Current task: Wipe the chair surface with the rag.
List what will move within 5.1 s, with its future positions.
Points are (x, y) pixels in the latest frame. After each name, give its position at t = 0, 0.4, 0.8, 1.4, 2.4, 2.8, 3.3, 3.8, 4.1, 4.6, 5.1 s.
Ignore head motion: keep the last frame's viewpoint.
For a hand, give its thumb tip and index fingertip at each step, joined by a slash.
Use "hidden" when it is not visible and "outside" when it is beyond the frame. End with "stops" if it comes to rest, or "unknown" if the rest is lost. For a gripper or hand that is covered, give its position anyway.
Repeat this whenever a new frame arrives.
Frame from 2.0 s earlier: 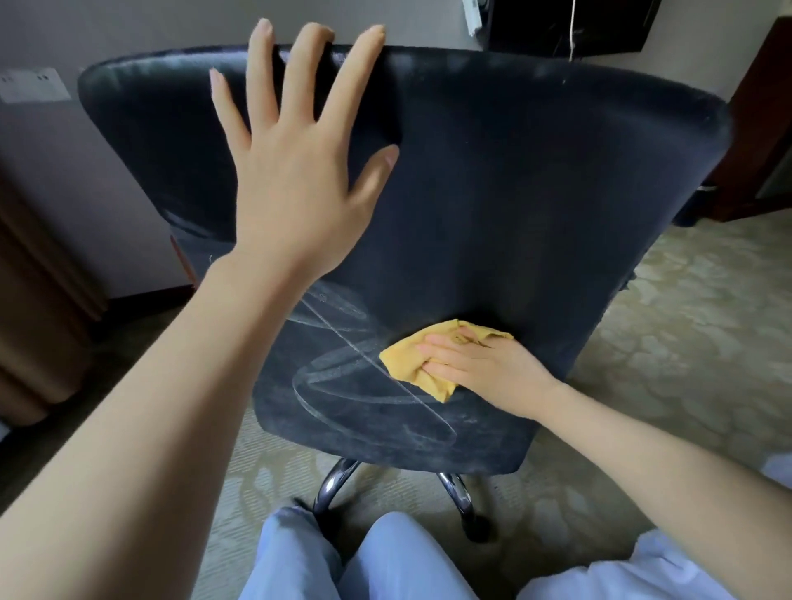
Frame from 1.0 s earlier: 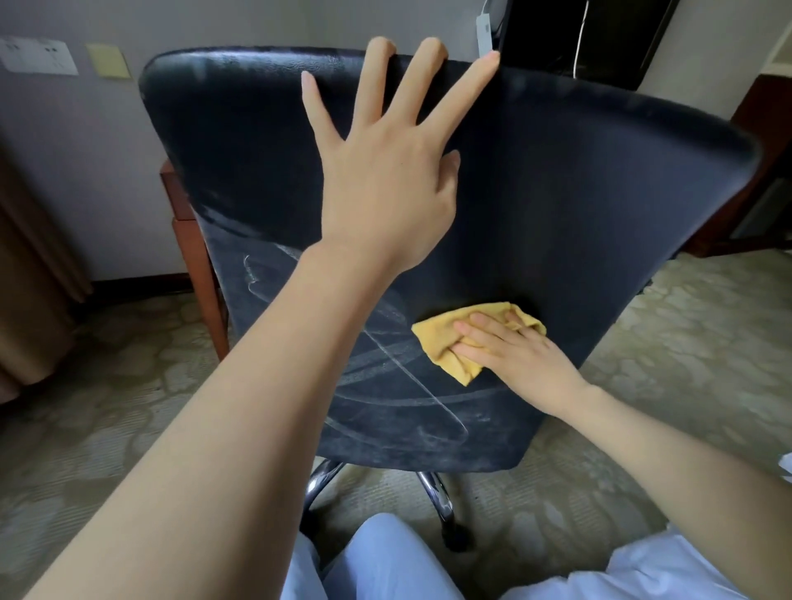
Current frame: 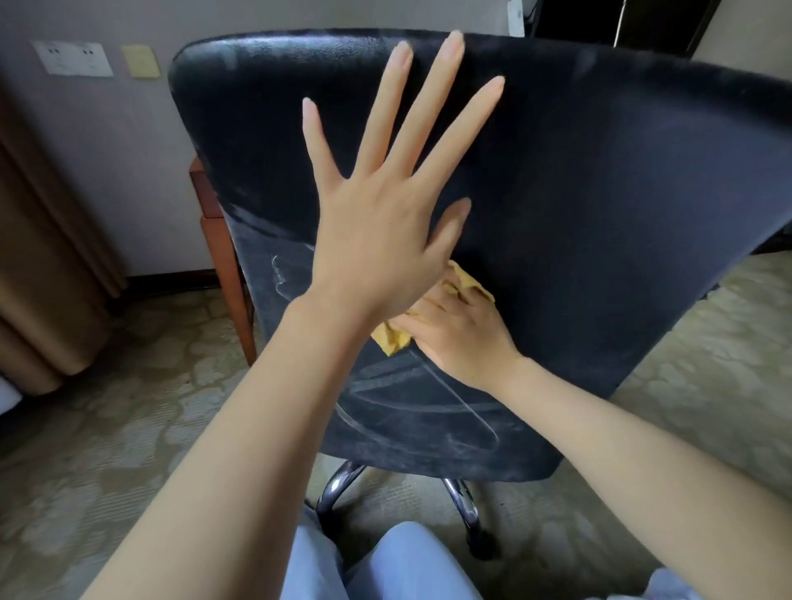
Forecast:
yellow rag: (427, 307) (448, 345) (442, 253) (354, 317) (415, 257) (411, 316) (470, 278) (307, 261) (324, 321) (409, 311) (293, 209)
black office chair: (464, 260) (461, 255) (466, 268) (465, 273) (484, 273) (474, 256) (481, 277) (470, 255) (462, 251) (484, 283) (461, 263)
left hand: (457, 196)/(480, 83) (271, 253)/(190, 241) (224, 241)/(262, 242) (254, 265)/(287, 254) (276, 284)/(283, 266) (272, 280)/(292, 275) (268, 284)/(311, 286) (229, 295)/(295, 293) (236, 296)/(309, 299) (228, 307)/(292, 308) (201, 319)/(283, 318)
right hand: (422, 308)/(387, 306) (477, 343)/(434, 340) (448, 268)/(411, 246) (392, 329)/(345, 321) (386, 288)/(352, 258) (422, 307)/(381, 315) (469, 286)/(434, 276) (300, 286)/(260, 253) (345, 327)/(296, 320) (431, 308)/(381, 314) (269, 252)/(246, 207)

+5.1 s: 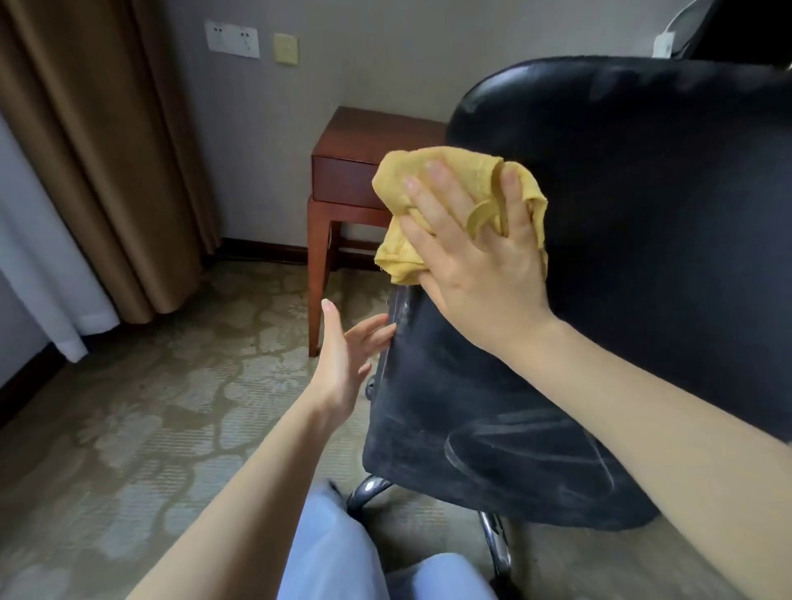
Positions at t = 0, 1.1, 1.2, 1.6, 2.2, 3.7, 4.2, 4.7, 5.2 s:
yellow rag: (455, 213) (540, 318) (535, 283) (451, 209) (409, 342) (462, 394) (577, 369) (519, 285) (474, 387)
black office chair: (594, 303) (605, 323) (607, 325) (589, 297) (584, 293) (587, 284) (617, 310) (599, 275) (572, 277)
left hand: (326, 299)/(392, 315) (366, 300)/(411, 300) (361, 303)/(406, 304) (335, 308)/(377, 306) (312, 312)/(353, 301) (395, 293)/(394, 283) (443, 299)/(411, 286) (416, 291)/(394, 279) (379, 253)/(385, 249)
right hand: (419, 250)/(411, 202) (557, 323)/(499, 306) (532, 301)/(486, 271) (415, 247)/(414, 206) (420, 367)/(376, 344) (488, 404)/(427, 390) (614, 372)/(554, 360) (521, 308)/(478, 277) (492, 403)/(443, 382)

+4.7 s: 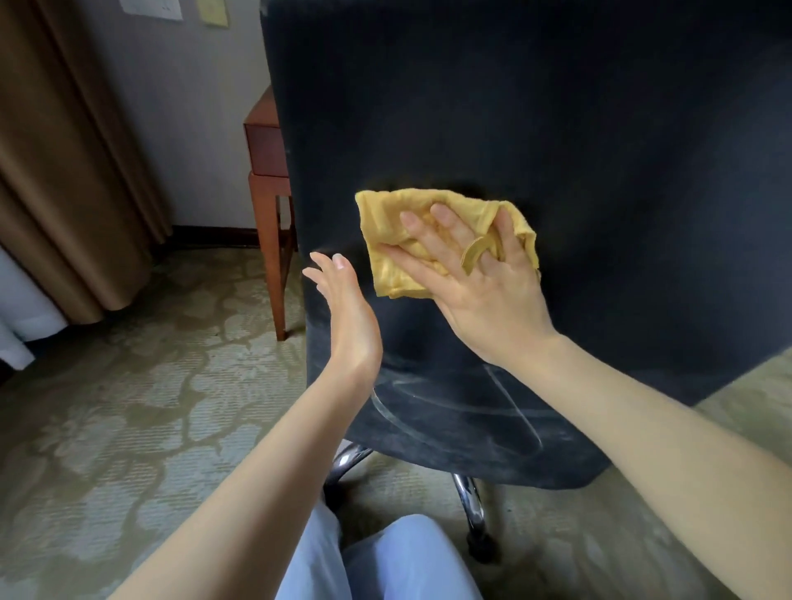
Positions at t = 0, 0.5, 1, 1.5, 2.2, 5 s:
yellow rag: (439, 240) (414, 352) (528, 343) (464, 295) (504, 407) (536, 454)
black office chair: (520, 223) (502, 230) (508, 239) (502, 230) (490, 220) (497, 238)
left hand: (328, 255)/(314, 246) (294, 219)/(309, 216) (367, 269)/(355, 268) (376, 243)/(355, 250) (380, 271)/(360, 268) (390, 271)/(386, 282)
right hand: (447, 265)/(394, 235) (433, 366)/(382, 350) (552, 358)/(493, 339) (474, 315)/(425, 289) (534, 420)/(473, 404) (573, 465)/(510, 454)

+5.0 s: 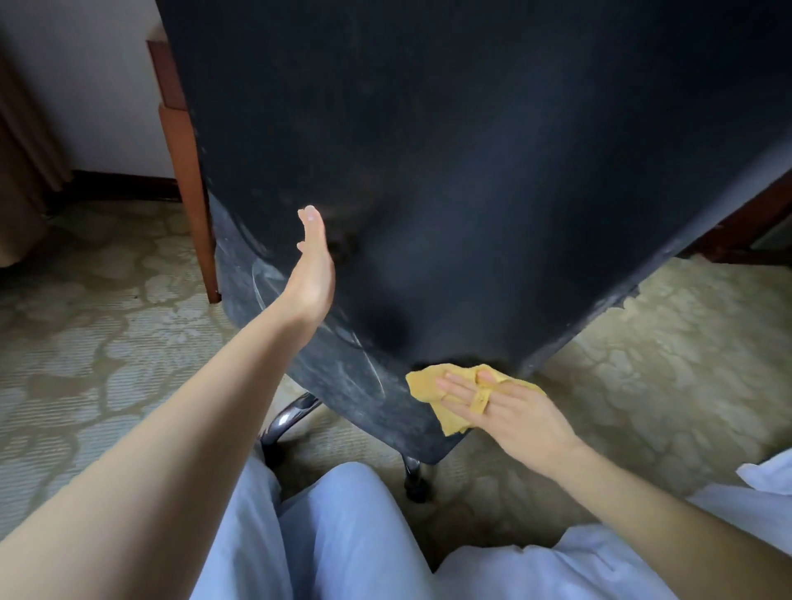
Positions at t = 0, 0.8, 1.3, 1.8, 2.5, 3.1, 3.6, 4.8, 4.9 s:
yellow rag: (460, 393) (466, 261) (441, 380) (504, 356) (356, 221) (410, 366) (452, 301) (376, 335) (379, 317)
black office chair: (427, 179) (443, 193) (444, 193) (445, 193) (436, 171) (434, 175) (444, 150) (422, 162) (432, 159)
left hand: (313, 208)/(313, 225) (355, 210)/(354, 217) unknown
right hand: (492, 401)/(437, 395) (469, 283)/(425, 246) (460, 398)/(410, 373) (538, 367)/(482, 350) (365, 255)/(315, 213) (428, 381)/(381, 368) (480, 304)/(423, 293) (400, 348)/(350, 340) (405, 328)/(350, 325)

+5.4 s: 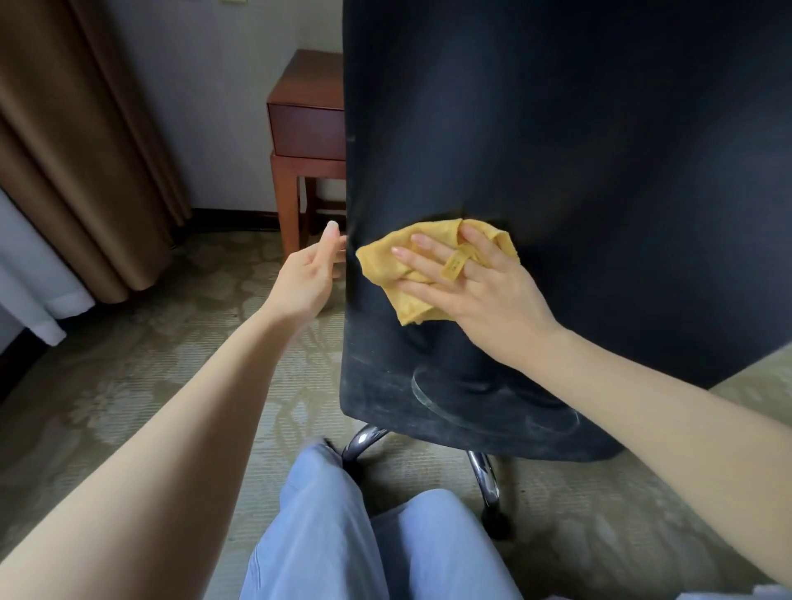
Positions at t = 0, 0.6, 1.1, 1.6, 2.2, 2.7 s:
yellow rag: (431, 267) (382, 356) (456, 346) (413, 306) (380, 373) (450, 365)
black office chair: (563, 198) (537, 204) (564, 205) (548, 202) (504, 215) (539, 204)
left hand: (331, 221)/(362, 241) (310, 222)/(359, 241) (336, 250)/(354, 253) (316, 241)/(364, 259) (346, 250)/(378, 250) (348, 250)/(377, 247)
right hand: (452, 291)/(401, 276) (398, 369)/(358, 343) (483, 352)/(430, 351) (437, 326)/(392, 318) (403, 386)/(357, 367) (473, 377)/(424, 372)

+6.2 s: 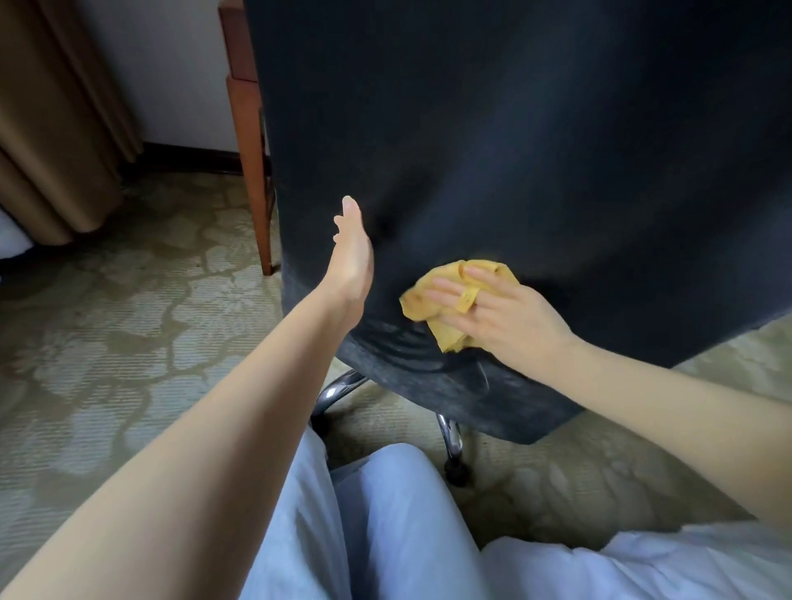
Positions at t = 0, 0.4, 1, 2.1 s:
yellow rag: hidden hidden (432, 402) (465, 397)
black office chair: (507, 155) (492, 166) (493, 168) (531, 171)
left hand: (353, 198)/(353, 220) (345, 202)/(349, 216) (336, 220)/(346, 229) (465, 381)/(480, 380)

